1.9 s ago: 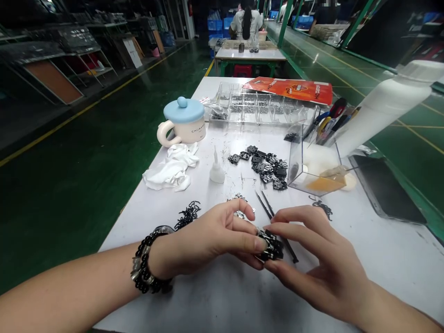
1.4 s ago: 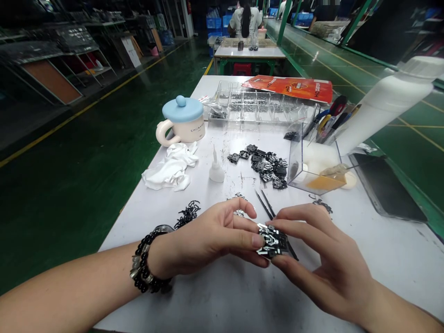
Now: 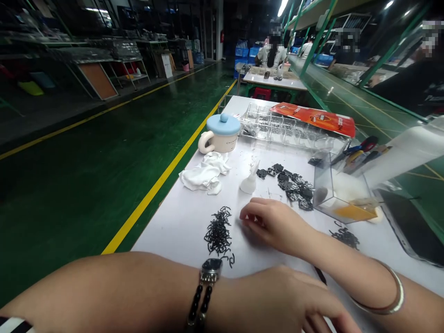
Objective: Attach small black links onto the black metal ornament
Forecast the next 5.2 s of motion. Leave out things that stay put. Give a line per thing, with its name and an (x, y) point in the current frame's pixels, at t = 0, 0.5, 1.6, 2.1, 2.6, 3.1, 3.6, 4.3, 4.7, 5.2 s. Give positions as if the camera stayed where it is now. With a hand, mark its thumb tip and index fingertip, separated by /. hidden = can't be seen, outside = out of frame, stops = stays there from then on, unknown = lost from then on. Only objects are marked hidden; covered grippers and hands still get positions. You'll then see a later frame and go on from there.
black metal ornament: hidden hidden (335, 275) (337, 278) (341, 288) (343, 300) (346, 313) (348, 329) (345, 325) (361, 329)
small black link: hidden (232, 215) (354, 273) (346, 271) (344, 274) (343, 285) (345, 296) hidden hidden hidden
right hand: (251, 221)/(244, 223) (241, 218)/(237, 220) (358, 278)/(369, 282) (351, 271)/(362, 281) (348, 280)/(358, 285) (347, 294)/(354, 296) (352, 308)/(354, 300) outside/(331, 311) outside/(335, 318) outside/(345, 323)

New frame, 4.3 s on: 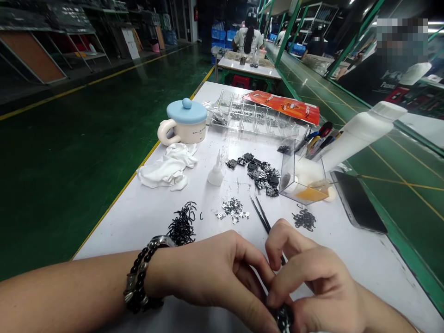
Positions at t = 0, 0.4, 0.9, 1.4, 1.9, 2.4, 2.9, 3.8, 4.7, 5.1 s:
black metal ornament: (283, 318) (281, 314) (292, 318) (289, 297) (281, 267) (276, 257) (271, 245) (268, 241) (265, 233) (265, 234)
small black link: hidden hidden hidden hidden hidden hidden (286, 232) (281, 263) (272, 242) (272, 241)
left hand: outside/(283, 310) outside/(288, 306) outside/(307, 312) (291, 304)/(295, 276) (284, 266)/(288, 253) (277, 259)/(282, 245) (272, 243)/(280, 233) (271, 241)/(274, 227) (268, 234)/(268, 223) (269, 232)/(268, 223)
right hand: outside/(271, 302) outside/(275, 307) outside/(283, 311) (327, 233)/(327, 236) (307, 206)/(303, 208) (311, 216)/(310, 216) (295, 229)/(289, 230) (285, 264)/(294, 265) (280, 247)/(276, 243) (282, 244)/(275, 241)

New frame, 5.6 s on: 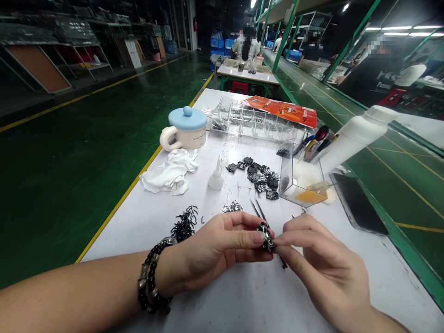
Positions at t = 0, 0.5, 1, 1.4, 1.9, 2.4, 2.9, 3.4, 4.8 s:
black metal ornament: (265, 237) (265, 236) (268, 237) (267, 238) (267, 240) (265, 238) (270, 242) (272, 251) (261, 243)
left hand: (269, 237)/(269, 228) (268, 233)/(267, 228) (269, 235)/(266, 230) (270, 238)/(265, 230) (271, 238)/(264, 230) (269, 236)/(267, 229) (270, 239)/(270, 229) (259, 276)/(290, 236) (263, 251)/(274, 242)
right hand: (283, 246)/(277, 246) (289, 250)/(278, 242) (288, 246)/(282, 239) (284, 245)/(281, 248) (285, 245)/(283, 252) (283, 255)/(277, 251) (273, 256)/(272, 227) (281, 263)/(270, 240) (269, 251)/(262, 240)

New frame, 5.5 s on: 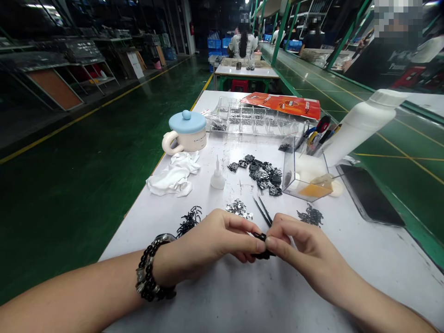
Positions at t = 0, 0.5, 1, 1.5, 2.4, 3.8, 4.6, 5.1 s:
small white glue bottle: (217, 178) (217, 178) (213, 181) (233, 192) (303, 233) (305, 240) (226, 177) (226, 177)
left hand: (268, 252)/(266, 245) (262, 250)/(264, 247) (255, 249)/(259, 251) stops
right hand: (266, 238)/(269, 256) (264, 232)/(272, 248) (215, 187)/(222, 179) unknown

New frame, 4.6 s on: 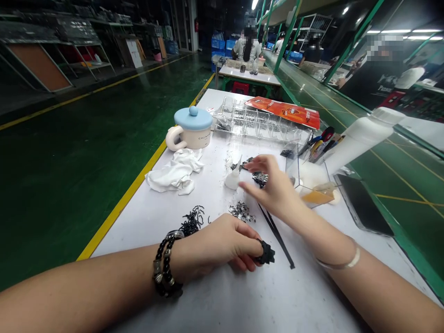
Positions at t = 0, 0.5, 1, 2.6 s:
thin dark stick: hidden (344, 180) (304, 223) (346, 181)
right hand: (244, 184)/(253, 165) (360, 178)/(364, 170) (335, 206)/(346, 194) (350, 188)/(397, 153)

